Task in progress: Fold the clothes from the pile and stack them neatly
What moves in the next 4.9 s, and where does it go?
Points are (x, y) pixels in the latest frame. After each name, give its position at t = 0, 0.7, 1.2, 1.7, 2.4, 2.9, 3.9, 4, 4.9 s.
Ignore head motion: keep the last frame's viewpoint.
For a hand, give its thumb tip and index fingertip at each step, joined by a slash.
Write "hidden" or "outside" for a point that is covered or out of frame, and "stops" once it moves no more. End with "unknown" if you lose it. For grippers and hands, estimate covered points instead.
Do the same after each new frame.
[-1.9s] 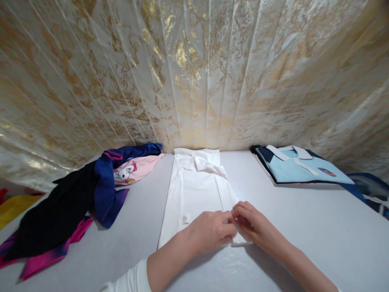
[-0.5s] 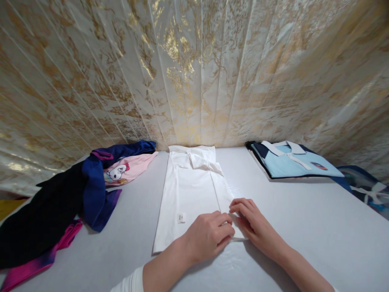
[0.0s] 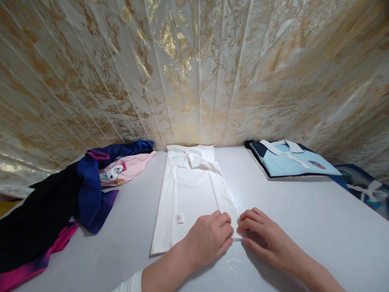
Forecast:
white T-shirt: (193, 192) (193, 193) (194, 193) (192, 179) (191, 181) (192, 181) (191, 181) stops
left hand: (233, 237)/(230, 238) (234, 237)/(231, 238) (187, 205)/(186, 189) (181, 181)/(180, 170) (174, 179)/(176, 170) (173, 180)/(175, 170) (173, 180)/(175, 170) (173, 180)/(175, 170) (166, 159)/(162, 155)
right hand: (247, 238)/(241, 238) (250, 235)/(242, 235) (231, 209)/(219, 196) (202, 174)/(204, 164) (189, 214)/(182, 215) (180, 216)/(179, 221) (171, 223)/(171, 229) (168, 223)/(167, 228) (168, 226)/(170, 235)

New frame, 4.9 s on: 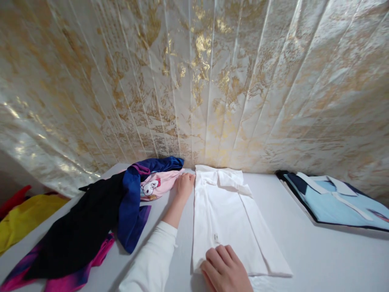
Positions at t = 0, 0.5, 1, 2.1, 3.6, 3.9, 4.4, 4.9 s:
white T-shirt: (227, 213) (229, 219) (229, 223) (230, 227) stops
left hand: (196, 178)/(192, 174) (198, 177)/(195, 174) (199, 175)/(195, 173) (205, 232)/(210, 215) (279, 289)/outside outside outside (300, 290)/outside
right hand: (205, 261)/(208, 273) (208, 287)/outside outside (215, 278)/(209, 288) outside (298, 269)/(294, 276) (259, 205)/(257, 204) (254, 199)/(254, 205)

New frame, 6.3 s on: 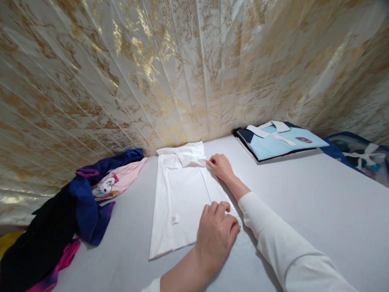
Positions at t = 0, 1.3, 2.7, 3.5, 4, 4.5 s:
white T-shirt: (187, 193) (186, 192) (188, 192) (188, 197) (186, 205) (187, 207)
left hand: (236, 223)/(235, 225) (237, 224)/(238, 225) (243, 252)/(239, 215) (245, 272)/(240, 222) (192, 232)/(190, 203) (199, 245)/(198, 210)
right hand: (207, 162)/(210, 165) (206, 159)/(207, 163) (206, 158)/(208, 161) (203, 161)/(205, 162) (207, 188)/(203, 173) (205, 185)/(202, 174)

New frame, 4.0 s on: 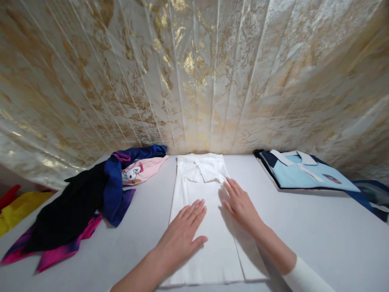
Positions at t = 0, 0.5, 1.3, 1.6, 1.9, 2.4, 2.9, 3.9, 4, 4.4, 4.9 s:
white T-shirt: (205, 211) (205, 213) (203, 203) (199, 199) (199, 198) (200, 196) (201, 197) (203, 198) (202, 199) (201, 198) (202, 204)
left hand: (209, 239)/(211, 210) (217, 255)/(219, 219) (210, 188)/(215, 184) (190, 170)/(191, 163) (188, 169)/(188, 160) (183, 170)/(185, 161) (179, 162)/(183, 161) (197, 164)/(197, 163) (197, 165)/(196, 162) (195, 165)/(197, 158) (202, 168)/(199, 159)
right hand: (226, 200)/(224, 184) (225, 196)/(222, 184) (212, 169)/(212, 161) (203, 179)/(207, 169) (203, 179)/(207, 169) (200, 182)/(203, 171) (191, 182)/(188, 172) (221, 159)/(217, 159) (221, 159)/(217, 159) (222, 160)/(216, 154) (208, 172)/(211, 163)

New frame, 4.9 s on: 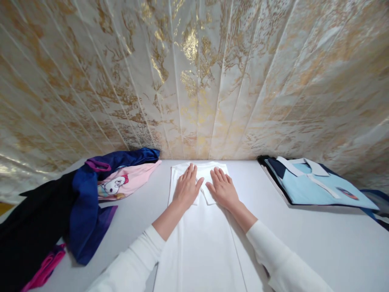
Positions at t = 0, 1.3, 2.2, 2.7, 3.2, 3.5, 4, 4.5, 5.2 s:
white T-shirt: (201, 223) (207, 259) (208, 269) (205, 256) (206, 250) (207, 241) (207, 244) (203, 235) (201, 240)
left hand: (201, 178)/(197, 166) outside/(196, 263) outside (183, 174)/(183, 168) unknown
right hand: (208, 182)/(211, 170) (218, 282)/(220, 243) outside outside outside outside outside outside outside

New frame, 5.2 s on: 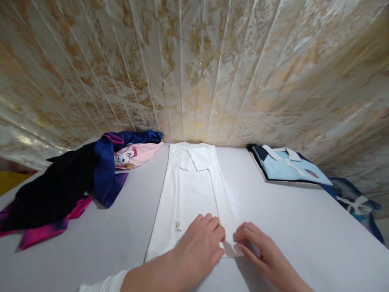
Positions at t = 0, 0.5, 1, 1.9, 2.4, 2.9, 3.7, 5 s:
left hand: (223, 247)/(222, 242) (229, 253)/(230, 258) (244, 251)/(237, 257) (246, 258)/(245, 255) (238, 254)/(239, 260) (222, 258)/(227, 259) (224, 254)/(225, 257) (218, 252)/(226, 253)
right hand: (240, 242)/(238, 249) (224, 188)/(217, 186) (220, 180)/(215, 178) (220, 180)/(215, 177) (217, 180)/(215, 171) (211, 183)/(208, 172) (208, 185)/(209, 170) (208, 184)/(209, 171)

